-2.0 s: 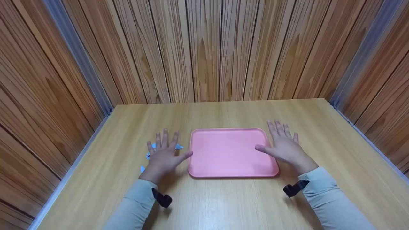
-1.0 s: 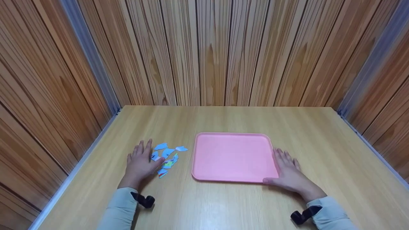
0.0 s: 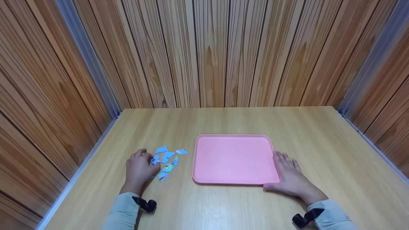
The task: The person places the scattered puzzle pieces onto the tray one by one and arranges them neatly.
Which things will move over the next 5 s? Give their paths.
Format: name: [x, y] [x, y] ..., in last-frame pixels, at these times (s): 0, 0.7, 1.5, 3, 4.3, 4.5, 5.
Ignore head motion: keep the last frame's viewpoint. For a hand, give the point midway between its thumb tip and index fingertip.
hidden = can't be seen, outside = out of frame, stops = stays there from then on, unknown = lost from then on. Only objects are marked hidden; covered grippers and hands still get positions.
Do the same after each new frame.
blue puzzle piece with dark spot and pink patch: [155, 160] [171, 151] [192, 145] [204, 143] stops
left hand: [159, 161] [175, 153] [197, 146] [206, 144] [200, 135] [189, 134] [166, 138]

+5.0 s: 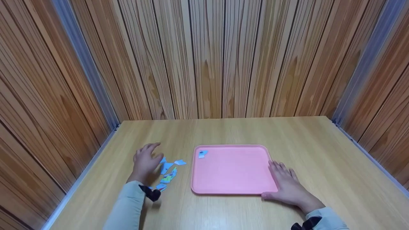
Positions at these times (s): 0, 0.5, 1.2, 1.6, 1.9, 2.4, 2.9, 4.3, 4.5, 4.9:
plain blue puzzle piece: [163, 160] [163, 160] [161, 159] [162, 156] [165, 155] [179, 153] [189, 151] [215, 155] stops
left hand: [165, 149] [160, 158] [161, 162] [162, 160] [166, 158] [181, 157] [190, 154] [215, 156] stops

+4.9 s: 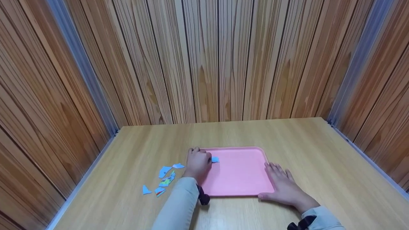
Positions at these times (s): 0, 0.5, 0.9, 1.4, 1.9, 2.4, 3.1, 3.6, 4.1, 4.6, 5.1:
large blue puzzle piece with small dark mark: [164, 171] [164, 171] [164, 171] [164, 171] [164, 171] [164, 171] [165, 170] [166, 167] [177, 165] [191, 163] [201, 162]
left hand: [213, 161] [213, 160] [212, 159] [197, 152] [179, 158] [170, 164] [169, 171] [170, 169] [181, 166] [196, 163] [206, 162]

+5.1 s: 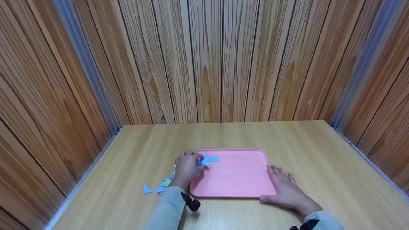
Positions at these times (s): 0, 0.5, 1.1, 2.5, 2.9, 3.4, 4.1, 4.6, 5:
large blue puzzle piece with small dark mark: [203, 162] [213, 161] [223, 158] [230, 158] stops
left hand: [207, 163] [216, 162] [225, 158] [232, 158] [232, 157] [214, 152] [185, 161] [184, 165] [185, 166]

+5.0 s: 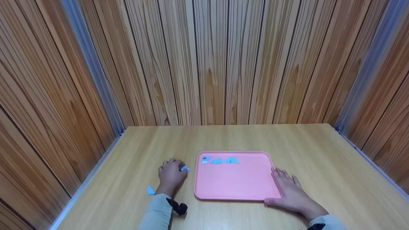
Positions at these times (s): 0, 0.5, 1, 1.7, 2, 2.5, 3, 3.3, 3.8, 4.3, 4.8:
blue diamond puzzle piece with pale tip: [185, 168] [188, 169] [188, 169] [189, 166] [193, 164] [208, 161] [218, 160] [225, 159] [239, 159] [245, 158] [247, 163]
left hand: [189, 168] [190, 171] [190, 172] [191, 168] [197, 166] [211, 164] [223, 162] [230, 161] [242, 161] [248, 160] [248, 163]

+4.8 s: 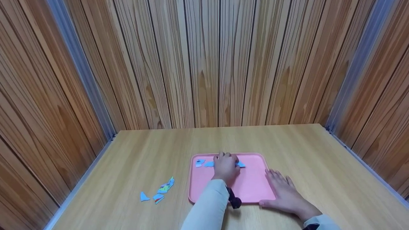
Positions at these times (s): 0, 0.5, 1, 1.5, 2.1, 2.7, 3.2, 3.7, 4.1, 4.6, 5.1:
left hand: [242, 165] [242, 165] [242, 163] [233, 156] [197, 163] [155, 181] [147, 190] [151, 196] stops

